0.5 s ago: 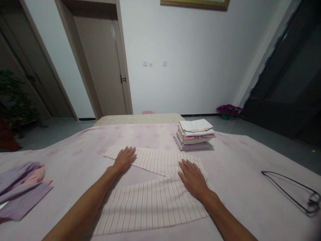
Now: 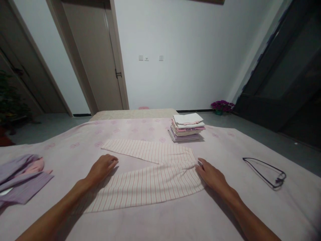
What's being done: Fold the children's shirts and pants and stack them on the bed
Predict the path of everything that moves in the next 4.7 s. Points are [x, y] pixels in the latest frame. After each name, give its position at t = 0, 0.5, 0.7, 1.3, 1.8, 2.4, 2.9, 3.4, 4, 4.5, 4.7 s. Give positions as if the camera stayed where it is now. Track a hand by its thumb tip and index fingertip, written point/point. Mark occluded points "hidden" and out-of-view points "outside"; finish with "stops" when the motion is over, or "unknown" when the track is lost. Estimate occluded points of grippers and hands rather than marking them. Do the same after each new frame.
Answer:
left hand: [117, 162]/[117, 162] [114, 176]/[114, 177] [95, 176]/[93, 176] [76, 180]/[74, 182] [102, 182]/[108, 176] [105, 204]/[110, 183] [114, 188]/[115, 173] [119, 191]/[120, 175] [119, 191]/[120, 175] [119, 190]/[120, 175] [129, 172]/[129, 164]
right hand: [198, 165]/[198, 159] [202, 180]/[202, 166] [201, 177]/[200, 169] [158, 200]/[158, 203] [157, 199]/[155, 203] [159, 200]/[154, 202] [172, 173]/[170, 162] [184, 159]/[183, 155] [191, 150]/[192, 150] [179, 156]/[182, 149] [179, 156]/[182, 149]

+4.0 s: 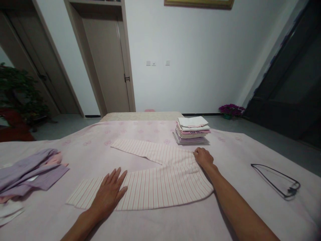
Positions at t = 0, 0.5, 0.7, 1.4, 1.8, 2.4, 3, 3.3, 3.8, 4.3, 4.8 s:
pink striped children's pants: [156, 177] [155, 176] [155, 176] [155, 176] [155, 176] [155, 176] [155, 176] [155, 176] [155, 176] [154, 175] [145, 183]
left hand: [125, 187]/[126, 173] [125, 186]/[126, 173] [134, 170]/[135, 163] [131, 148]/[129, 142] [134, 145]/[133, 139] unknown
right hand: [196, 152]/[196, 153] [183, 159]/[186, 152] [183, 159]/[186, 152] [183, 159]/[185, 153] [183, 160]/[185, 153] [183, 159]/[185, 152] [184, 160]/[185, 153] [183, 159]/[185, 153] [175, 150]/[172, 147] [156, 145]/[156, 146] [154, 191]/[152, 192]

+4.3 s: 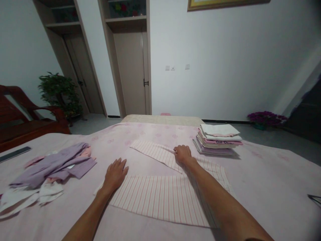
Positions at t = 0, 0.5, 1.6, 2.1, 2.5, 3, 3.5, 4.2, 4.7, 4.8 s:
pink striped children's pants: [173, 184] [164, 191] [172, 198] [173, 191] [171, 169] [171, 169] [171, 168] [170, 167] [169, 168] [167, 168]
left hand: [126, 168]/[125, 161] [120, 162]/[121, 156] [108, 177]/[103, 176] [112, 164]/[109, 167] [123, 163]/[123, 159] [127, 168]/[127, 165] [127, 168]/[127, 165] [127, 169]/[127, 165] [111, 167]/[115, 163] [106, 167]/[109, 163]
right hand: [176, 152]/[175, 152] [176, 204]/[174, 204] [234, 193]/[231, 189] [229, 180]/[225, 174] [227, 169]/[225, 176] [215, 173]/[216, 173] [221, 175]/[217, 159] [217, 171]/[215, 163] [219, 172]/[223, 169] [221, 171]/[224, 169]

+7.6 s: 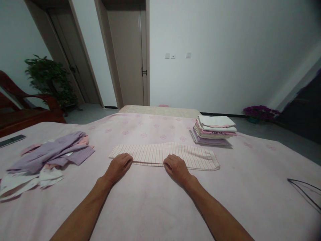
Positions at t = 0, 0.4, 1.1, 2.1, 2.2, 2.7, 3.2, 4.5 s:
pink striped children's pants: [166, 154] [166, 154] [168, 156] [169, 155] [170, 155] [171, 158] [171, 157] [165, 155]
left hand: [131, 161]/[132, 163] [129, 163]/[131, 165] [152, 166]/[153, 167] [167, 166]/[165, 168] [167, 163]/[166, 166] [174, 142]/[171, 143] [179, 141]/[173, 146] [185, 164]/[187, 153]
right hand: [166, 164]/[166, 166] [167, 166]/[166, 169] [198, 165]/[196, 165] [200, 167]/[197, 168] [201, 164]/[198, 165] [207, 159]/[208, 150] [209, 160]/[208, 151] [203, 161]/[204, 152]

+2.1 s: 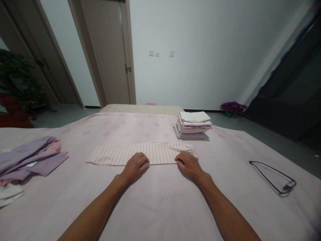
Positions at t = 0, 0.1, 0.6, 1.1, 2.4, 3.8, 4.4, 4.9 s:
left hand: [149, 164]/[148, 166] [149, 160]/[148, 164] [157, 139]/[154, 140] [162, 138]/[157, 143] [168, 159]/[169, 149] [112, 158]/[112, 150] [111, 159]/[111, 150] [108, 157]/[110, 153]
right hand: [180, 160]/[178, 162] [181, 158]/[179, 159] [188, 152]/[189, 144] [189, 153]/[189, 144] [184, 154]/[185, 146] [188, 153]/[189, 146] [196, 151]/[196, 147] [196, 151]/[196, 146]

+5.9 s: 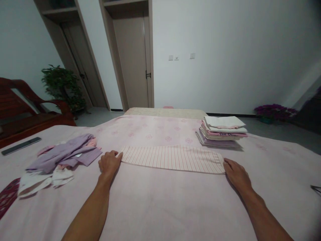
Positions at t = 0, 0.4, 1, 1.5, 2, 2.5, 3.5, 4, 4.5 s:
pink striped children's pants: [170, 158] [170, 158] [170, 158] [170, 159] [170, 159] [186, 155] [185, 156] [185, 156] [189, 157]
left hand: [121, 153]/[116, 154] [122, 154]/[117, 154] [125, 148]/[121, 151] [124, 149]/[119, 152] [131, 146]/[129, 147] [163, 161]/[162, 162] [163, 166]/[165, 166] [162, 161]/[164, 161] [161, 163]/[162, 153]
right hand: [226, 163]/[224, 160] [226, 163]/[224, 160] [226, 163]/[224, 160] [226, 163]/[223, 160] [216, 161]/[210, 155] [174, 161]/[172, 156] [171, 164]/[168, 161] unknown

